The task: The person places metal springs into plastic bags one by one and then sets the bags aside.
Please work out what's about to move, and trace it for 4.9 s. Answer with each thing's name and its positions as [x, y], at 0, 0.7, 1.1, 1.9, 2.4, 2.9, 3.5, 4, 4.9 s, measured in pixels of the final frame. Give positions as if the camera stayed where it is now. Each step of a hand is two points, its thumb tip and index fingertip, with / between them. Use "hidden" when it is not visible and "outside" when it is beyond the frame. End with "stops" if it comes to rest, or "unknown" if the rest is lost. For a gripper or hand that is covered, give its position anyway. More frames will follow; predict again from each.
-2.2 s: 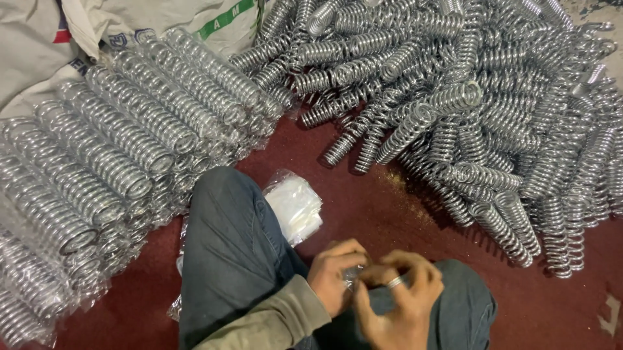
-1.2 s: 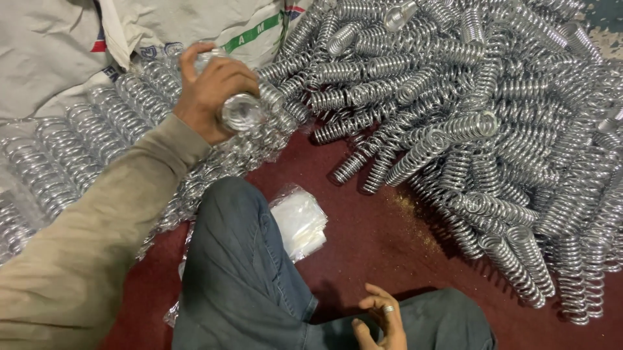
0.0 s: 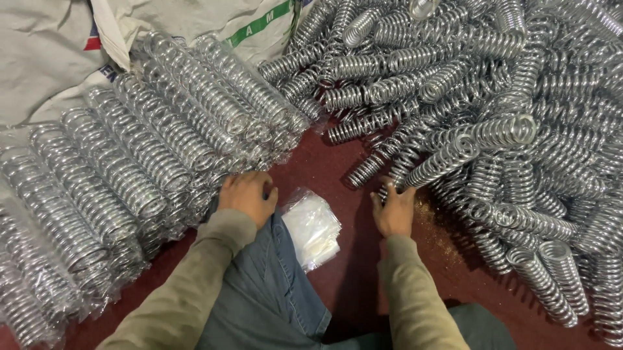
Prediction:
silver coil spring: [401, 167] [370, 239] [365, 258] [366, 272] [366, 272] [366, 272] [374, 271] [366, 267] [361, 271]
clear plastic bag: hidden hidden [290, 191] [324, 222] outside [346, 327] [375, 276] [361, 261] [362, 266]
left hand: [279, 188]/[269, 187] [276, 197]/[280, 187] [296, 199]/[280, 187] [338, 220]/[329, 211] [357, 320]/[356, 317] [362, 263]/[363, 269] [358, 246]/[363, 251] [333, 254]/[333, 259] [357, 322]/[346, 267]
right hand: [371, 195]/[381, 179] [352, 276]/[389, 258] [352, 279]/[358, 262] [348, 271]/[401, 237] [373, 329]/[377, 332] [391, 282]/[390, 290] [405, 271]/[390, 262] [367, 271]/[369, 269] [352, 317]/[365, 276]

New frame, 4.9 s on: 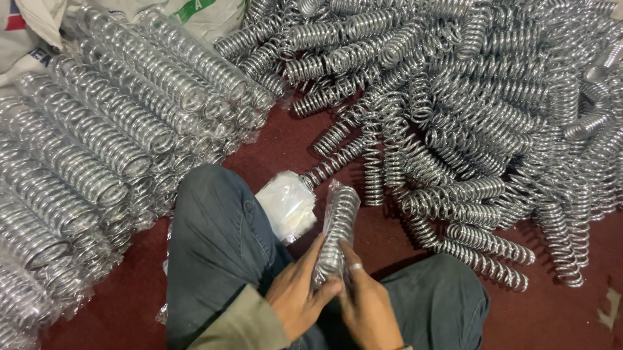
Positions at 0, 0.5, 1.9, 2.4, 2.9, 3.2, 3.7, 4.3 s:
silver coil spring: [336, 235] [342, 294] [122, 85] [119, 96] stops
clear plastic bag: [337, 231] [342, 294] [122, 85] [119, 96] stops
silver coil spring: [336, 162] [336, 162] [334, 162] [339, 214] [353, 247] stops
clear plastic bag: hidden hidden hidden [277, 185] [274, 157] [337, 263] [340, 325] [362, 295]
left hand: [337, 282]/[323, 235] [363, 289]/[361, 290] [151, 95]/[86, 76] [276, 192]/[263, 183] [256, 157]/[264, 137] [343, 237]/[345, 218] [341, 289]/[354, 312] [348, 226]/[354, 226]
right hand: [333, 280]/[342, 242] [354, 289]/[363, 287] [311, 193]/[332, 165] [326, 205]/[350, 198] [346, 197]/[357, 193] [369, 235]/[368, 231] [382, 286]/[381, 301] [383, 232]/[378, 234]

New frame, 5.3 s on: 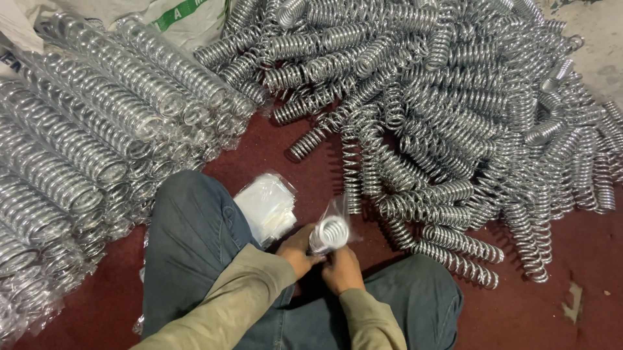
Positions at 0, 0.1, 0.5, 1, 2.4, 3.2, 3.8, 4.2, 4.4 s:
silver coil spring: [330, 234] [330, 206] [319, 266] [342, 274] [77, 104] stops
clear plastic bag: [334, 226] [332, 199] [319, 266] [342, 274] [77, 104] stops
silver coil spring: [371, 159] [371, 159] [371, 159] [371, 159] [372, 144] [336, 232] stops
clear plastic bag: hidden hidden hidden hidden hidden [285, 143] [323, 310] [313, 296] [338, 268]
left hand: [322, 259]/[322, 230] [328, 250]/[319, 230] [338, 261]/[342, 229] [371, 329]/[337, 273] [249, 196]/[243, 190] [284, 152]/[272, 156] [326, 294]/[324, 286] [320, 240]/[322, 248] [330, 220]/[329, 227]
right hand: [329, 264]/[328, 250] [311, 272]/[331, 228] [330, 261]/[320, 249] [370, 294]/[348, 265] [359, 164]/[365, 161] [316, 233]/[346, 190] [360, 283]/[365, 288] [355, 256]/[353, 263] [358, 216]/[355, 223]

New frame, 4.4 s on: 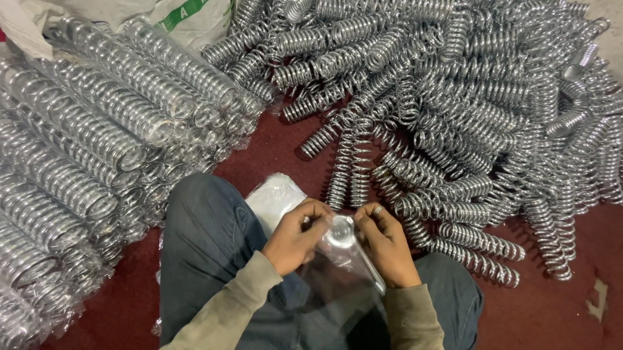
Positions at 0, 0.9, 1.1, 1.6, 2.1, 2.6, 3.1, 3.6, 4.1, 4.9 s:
silver coil spring: [338, 231] [332, 243] [321, 208] [320, 266] [310, 269] [15, 128] [44, 139] stops
clear plastic bag: [341, 267] [331, 240] [322, 199] [320, 266] [309, 266] [15, 128] [44, 139] stops
silver coil spring: [360, 165] [360, 165] [360, 165] [360, 165] [360, 165] [360, 165] [359, 161] [331, 230] [339, 225] [339, 225]
clear plastic bag: hidden hidden hidden hidden hidden hidden hidden hidden [299, 182] [311, 308]
left hand: [331, 220]/[330, 227] [324, 253]/[327, 228] [329, 246]/[303, 216] [345, 267]/[341, 268] [283, 298]/[273, 271] [80, 155]/outside [249, 195]/[237, 197] [245, 181]/[246, 175] [297, 179]/[301, 155] [312, 247]/[316, 268]
right hand: [358, 215]/[356, 222] [324, 260]/[327, 245] [314, 278]/[334, 231] [328, 282]/[322, 277] [337, 302]/[315, 261] [318, 253]/[323, 217] [329, 184]/[360, 187] [307, 241]/[318, 216] [327, 228]/[366, 183] [346, 278]/[341, 280]

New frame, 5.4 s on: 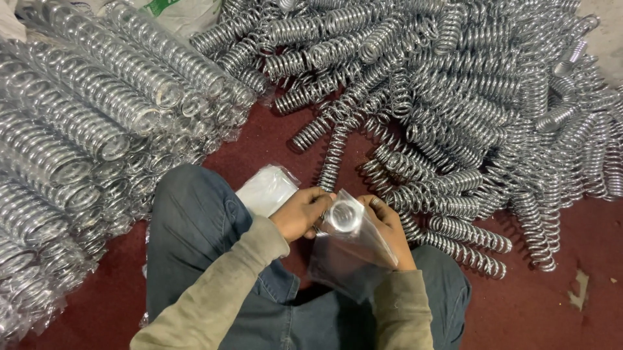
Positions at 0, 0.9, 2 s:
silver coil spring: [340, 217] [334, 255] [344, 287]
clear plastic bag: [349, 248] [326, 273] [340, 284]
left hand: [332, 201]/[334, 207] [325, 263]/[331, 227] [374, 293]/[381, 301]
right hand: [362, 202]/[350, 209] [332, 253]/[339, 234] [376, 296]/[394, 273]

